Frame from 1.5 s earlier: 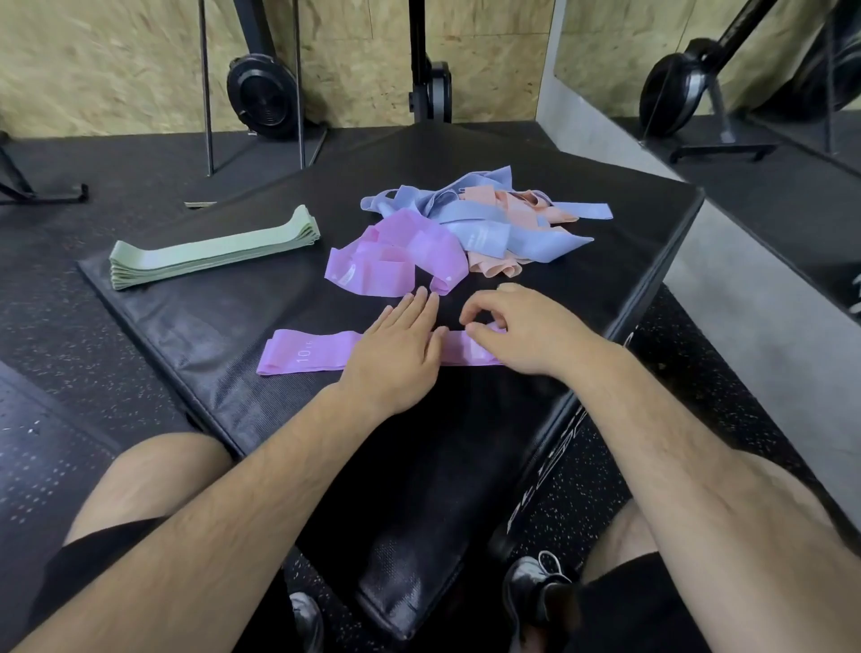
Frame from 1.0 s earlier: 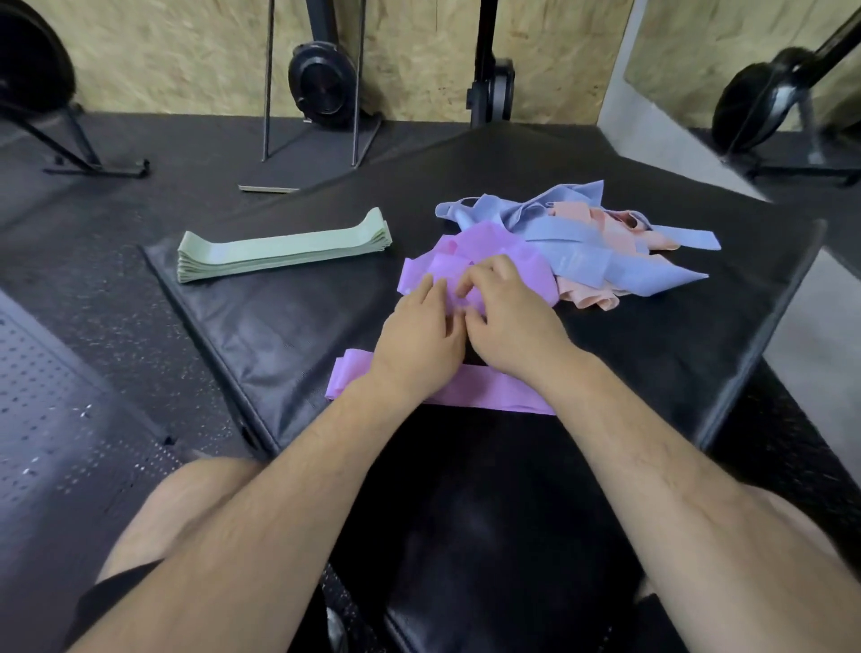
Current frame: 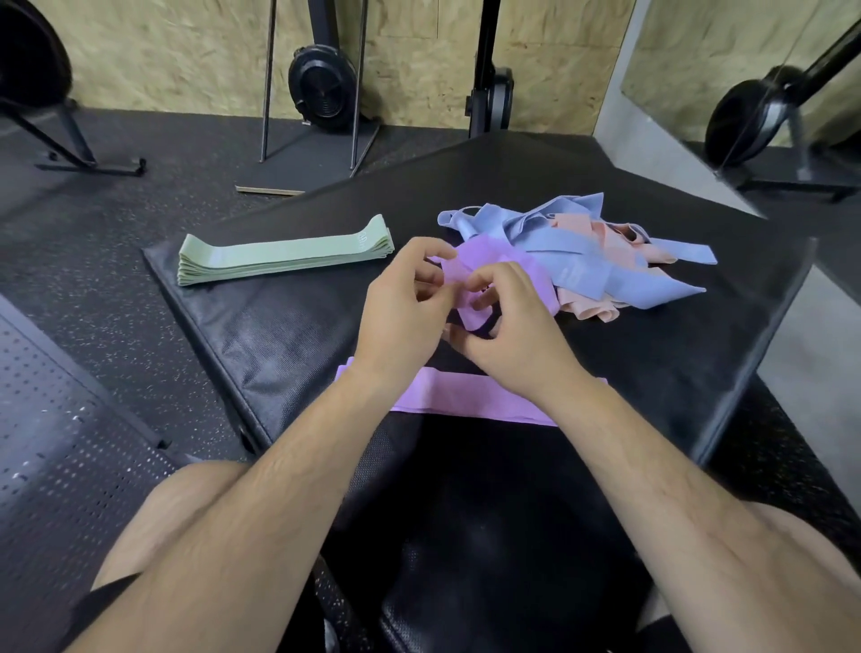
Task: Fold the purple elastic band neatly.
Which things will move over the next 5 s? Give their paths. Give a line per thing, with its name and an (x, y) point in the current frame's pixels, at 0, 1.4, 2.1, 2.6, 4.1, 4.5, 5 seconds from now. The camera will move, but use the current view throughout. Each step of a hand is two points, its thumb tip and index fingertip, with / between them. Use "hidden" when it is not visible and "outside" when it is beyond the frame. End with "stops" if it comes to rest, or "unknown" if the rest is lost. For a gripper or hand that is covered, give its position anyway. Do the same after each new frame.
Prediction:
purple elastic band: (471, 285) (495, 419) (462, 394) (460, 399) (482, 398) (486, 395) (444, 393)
left hand: (451, 289)/(460, 260) (392, 315)/(382, 331) (358, 344)/(357, 352) (353, 359)/(341, 358) (484, 388)/(468, 346) (477, 388)/(465, 342) (540, 397)/(526, 350)
right hand: (445, 324)/(464, 294) (437, 376)/(452, 381) (419, 370)/(465, 377) (415, 376)/(459, 388) (484, 391)/(514, 398) (529, 385)/(557, 399) (533, 392)/(560, 400)

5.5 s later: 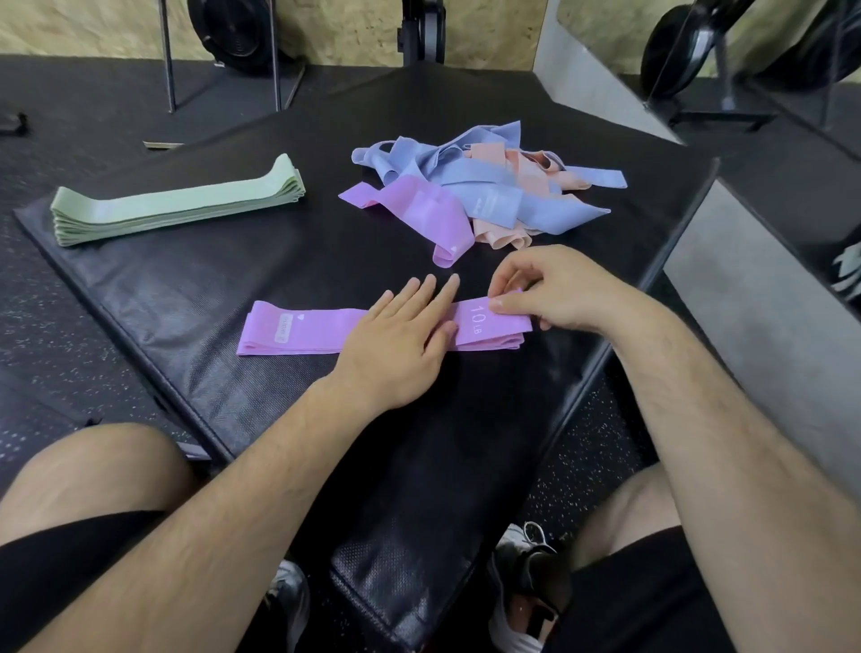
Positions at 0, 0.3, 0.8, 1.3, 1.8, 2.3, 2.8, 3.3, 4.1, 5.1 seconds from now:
purple elastic band: (361, 330) (356, 330) (395, 332) (395, 332) (395, 332) (395, 332) (395, 332) (395, 332) hidden hidden
purple elastic band: (424, 211) (424, 211) (424, 211) (417, 206) (421, 228) (397, 240) (393, 239) (453, 255) (386, 330) (403, 326)
left hand: (447, 319)/(449, 274) (447, 321)/(458, 288) (451, 292)/(458, 267) (442, 261)/(452, 257) (424, 224)/(418, 185) (385, 221)/(381, 186) (369, 203)/(376, 184) (299, 215)/(304, 212) (265, 307)/(260, 305) (316, 325)/(307, 284)
right hand: (493, 305)/(493, 299) (508, 317)/(498, 317) (477, 283)/(470, 286) (463, 258)/(453, 268) (439, 203)/(431, 197) (401, 217)/(392, 193) (385, 215)/(378, 216) (340, 203)/(379, 209) (324, 317)/(353, 322) (377, 319)/(409, 318)

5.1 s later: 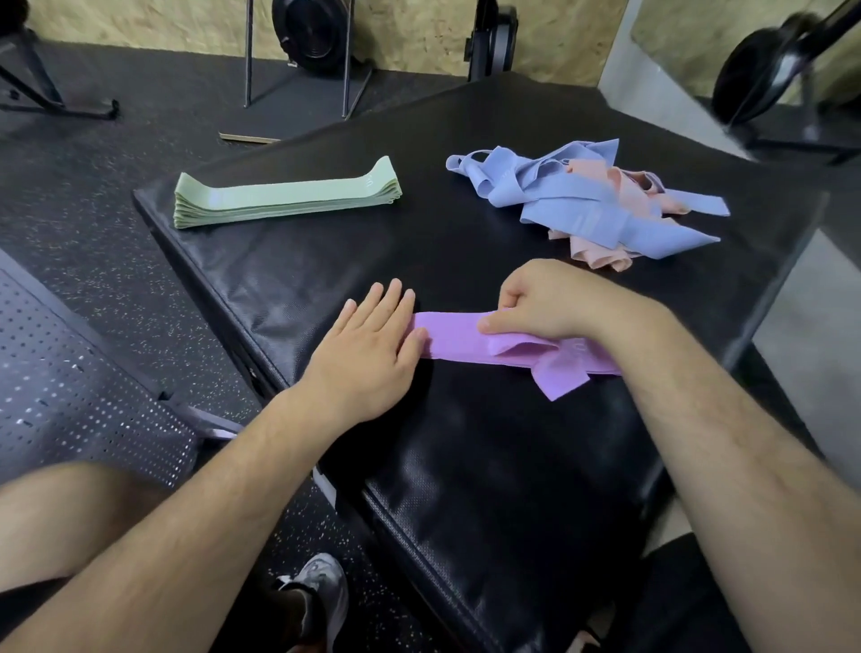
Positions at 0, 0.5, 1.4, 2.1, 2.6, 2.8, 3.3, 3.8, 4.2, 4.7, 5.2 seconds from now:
purple elastic band: (491, 338) (497, 338) (465, 340) (467, 340) (465, 338) (465, 339) (484, 336) (488, 336) (495, 345) (488, 340) (387, 273)
stack of purple elastic bands: (491, 359) (491, 359) (491, 359) (491, 359) (491, 359) (480, 351) (491, 346) (497, 346) (501, 352) (493, 348) (386, 276)
left hand: (418, 330)/(408, 287) (489, 338)/(475, 293) (549, 344)/(537, 292) (557, 336)/(550, 297) (577, 348)/(569, 304) (559, 359)/(546, 303) (513, 342)/(505, 311) (499, 336)/(499, 319) (471, 346)/(445, 329) (366, 342)/(354, 338) (255, 289)/(247, 272)
right hand: (480, 329)/(512, 332) (488, 331)/(515, 334) (548, 341)/(561, 340) (602, 344)/(597, 341) (618, 342)/(602, 340) (585, 339)/(567, 321) (521, 349)/(515, 325) (531, 345)/(518, 330) (564, 357)/(557, 341) (621, 364)/(616, 357) (510, 267)/(509, 249)

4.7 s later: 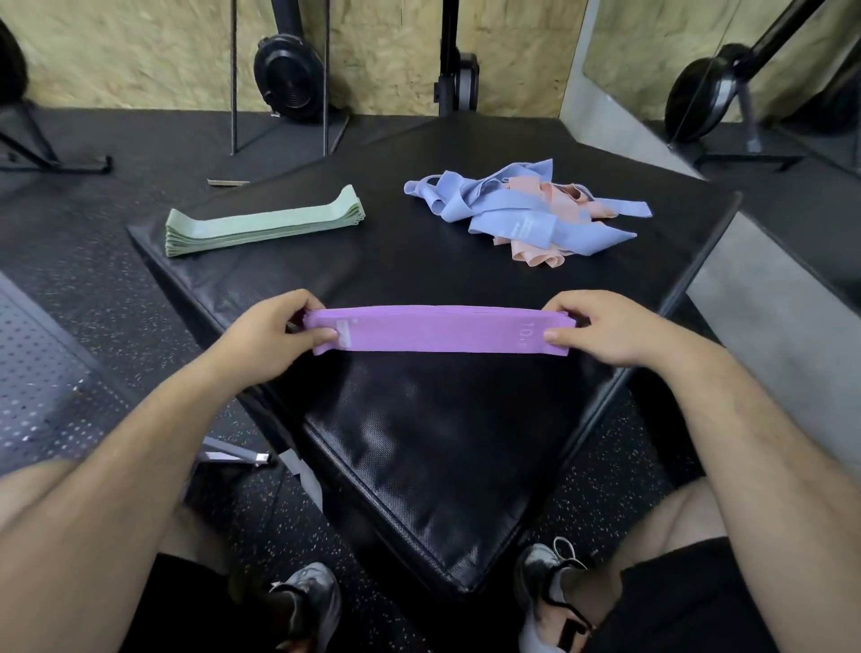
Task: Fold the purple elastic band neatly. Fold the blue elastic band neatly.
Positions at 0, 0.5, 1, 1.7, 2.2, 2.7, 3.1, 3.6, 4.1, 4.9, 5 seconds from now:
purple elastic band: (439, 329) (341, 273) (286, 248) (289, 249) (300, 246) (288, 253) stops
stack of purple elastic bands: (439, 331) (347, 280) (294, 254) (295, 255) (303, 251) (289, 258) stops
blue elastic band: (518, 225) (518, 225) (518, 225) (518, 225) (518, 225) (518, 225) (514, 228) (496, 221) (514, 173) (508, 314) (501, 340)
left hand: (331, 335)/(320, 331) (235, 296)/(228, 283) (208, 265)/(188, 257) (205, 268)/(192, 250) (218, 257)/(216, 260) (453, 251)/(450, 242) (471, 262)/(475, 242) (479, 243)/(486, 210) (543, 52)/(550, 59) (450, 213)/(452, 232) (425, 247)/(432, 262)
right hand: (548, 338)/(542, 331) (449, 264)/(448, 250) (380, 225)/(387, 213) (381, 232)/(374, 236) (377, 236)/(374, 230) (467, 248)/(458, 231) (532, 242)/(531, 227) (507, 234)/(500, 232) (585, 76)/(558, 70) (468, 230)/(483, 213) (451, 276)/(468, 283)

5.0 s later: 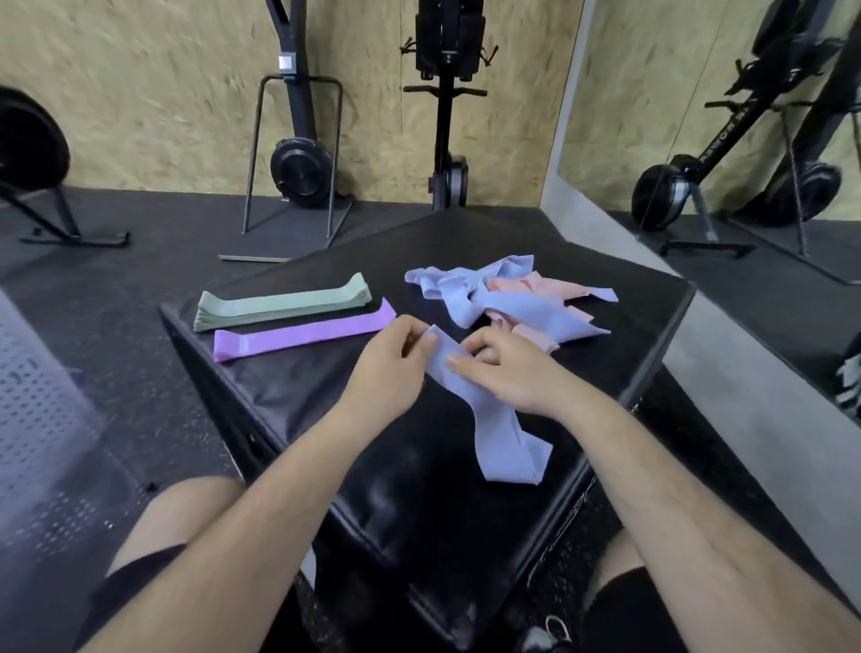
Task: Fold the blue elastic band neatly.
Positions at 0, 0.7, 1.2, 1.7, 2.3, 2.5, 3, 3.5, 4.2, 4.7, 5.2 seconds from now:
blue elastic band: (491, 411) (439, 400) (420, 398) (429, 397) (444, 395) (447, 396) (424, 397) (419, 396) (441, 403) stops
left hand: (428, 333)/(433, 345) (351, 370)/(356, 370) (380, 385)/(374, 357) (385, 388)/(376, 357) (440, 392)/(434, 358) (440, 393)/(434, 359) (490, 392)/(486, 363) (493, 397)/(495, 366) (493, 348)/(495, 333) (465, 307)/(469, 308) (468, 301)/(469, 305)
right hand: (449, 357)/(462, 362) (390, 381)/(411, 387) (389, 382)/(410, 384) (434, 387)/(457, 387) (452, 388)/(468, 385) (479, 388)/(495, 385) (491, 394)/(505, 394) (531, 395)/(526, 389) (510, 345)/(500, 338) (490, 320)/(480, 316) (474, 307)/(472, 303)

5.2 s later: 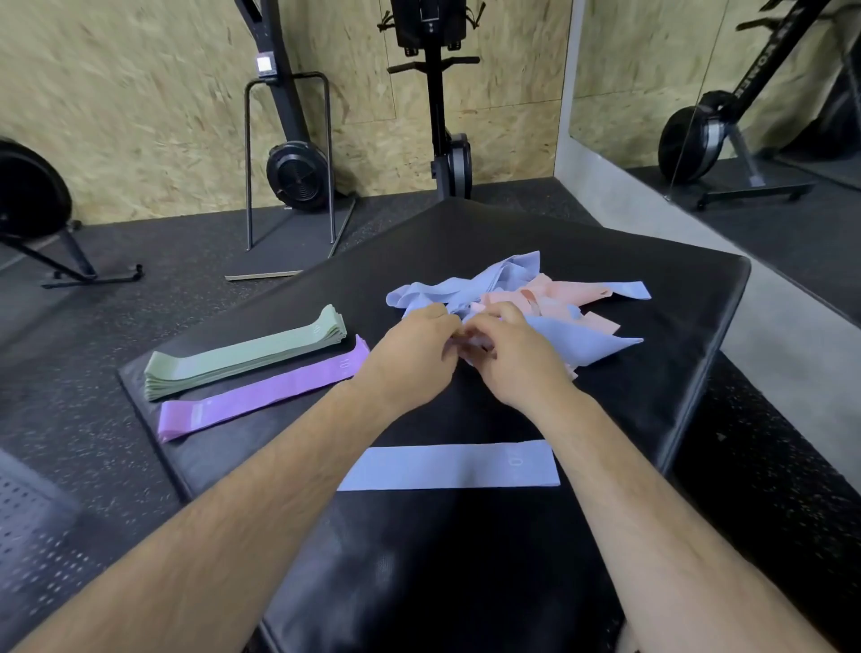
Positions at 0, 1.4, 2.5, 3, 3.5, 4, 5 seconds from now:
blue elastic band: (460, 320) (446, 307) (473, 462) (451, 452) (432, 462) (431, 461) (426, 454)
blue elastic band: (572, 341) (617, 335) (517, 423) stops
left hand: (448, 339)/(452, 343) (412, 222)/(425, 233) (334, 374)/(334, 388) (303, 434)/(304, 441) (311, 442)/(306, 448) (303, 448)/(304, 453) (369, 464)/(354, 419)
right hand: (460, 343)/(457, 336) (501, 274)/(499, 276) (360, 429)/(395, 454) (375, 445)/(409, 461) (372, 450)/(405, 455) (368, 450)/(402, 455) (404, 455)/(445, 451)

